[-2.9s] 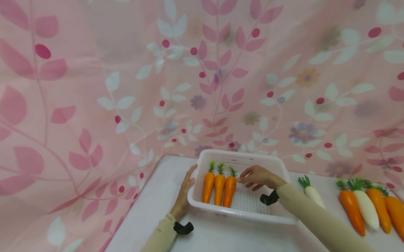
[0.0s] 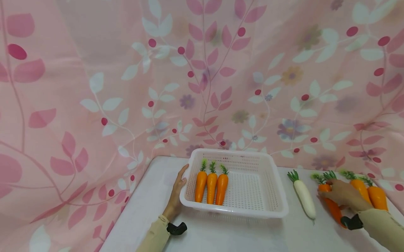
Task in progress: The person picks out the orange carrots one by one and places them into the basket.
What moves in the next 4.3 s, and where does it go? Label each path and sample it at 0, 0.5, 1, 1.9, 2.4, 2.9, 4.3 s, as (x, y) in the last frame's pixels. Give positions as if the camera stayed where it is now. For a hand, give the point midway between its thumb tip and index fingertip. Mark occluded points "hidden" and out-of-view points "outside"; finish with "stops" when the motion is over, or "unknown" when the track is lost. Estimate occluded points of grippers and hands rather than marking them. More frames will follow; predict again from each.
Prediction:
dark orange carrot: (332, 204) (333, 204) (321, 195) (299, 178) (284, 176) (265, 177) (238, 184)

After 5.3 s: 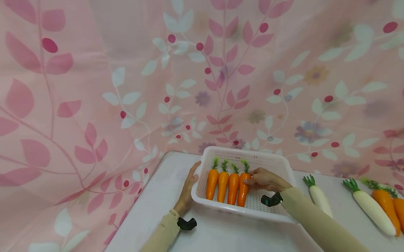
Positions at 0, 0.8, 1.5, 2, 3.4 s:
right hand: (243, 182) (246, 183) (249, 181) (250, 175) unknown

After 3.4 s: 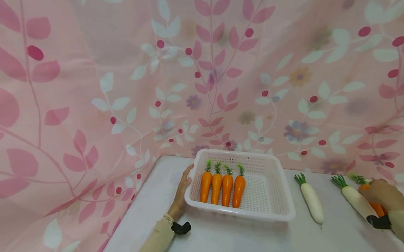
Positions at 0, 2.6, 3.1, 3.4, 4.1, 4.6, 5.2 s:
orange carrot: hidden hidden (340, 191) (324, 187) (303, 186) (286, 185) (265, 185)

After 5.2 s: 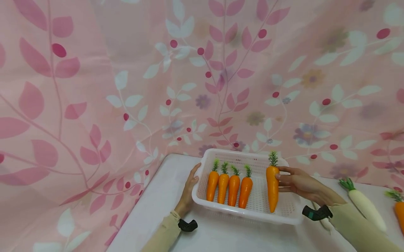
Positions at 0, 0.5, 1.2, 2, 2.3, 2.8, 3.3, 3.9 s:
orange carrot: (273, 187) (261, 189) (257, 191) stops
right hand: (275, 174) (264, 177) (259, 181) (257, 187) (258, 185) (259, 183) (260, 178) (268, 167)

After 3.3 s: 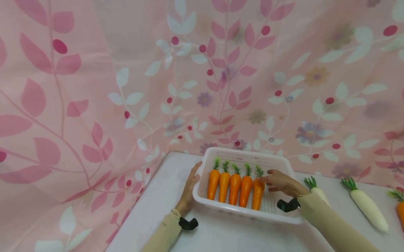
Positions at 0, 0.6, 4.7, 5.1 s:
orange carrot: (401, 213) (401, 213) hidden (338, 201)
right hand: (262, 177) (270, 166) unknown

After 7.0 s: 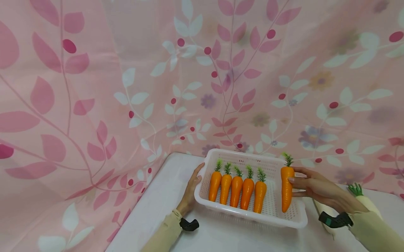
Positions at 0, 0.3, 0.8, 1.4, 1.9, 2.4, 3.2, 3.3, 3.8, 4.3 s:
orange carrot: (259, 196) (259, 196) (259, 196) (262, 197) (270, 197) (272, 199) (273, 198) (273, 198) (275, 199) (277, 198)
orange carrot: (287, 188) (281, 187) (272, 186) (254, 192) (259, 194) (261, 196) stops
right hand: (290, 174) (283, 176) (274, 177) (268, 185) (261, 180) (262, 184) (262, 182) (263, 182) (265, 179) (273, 172)

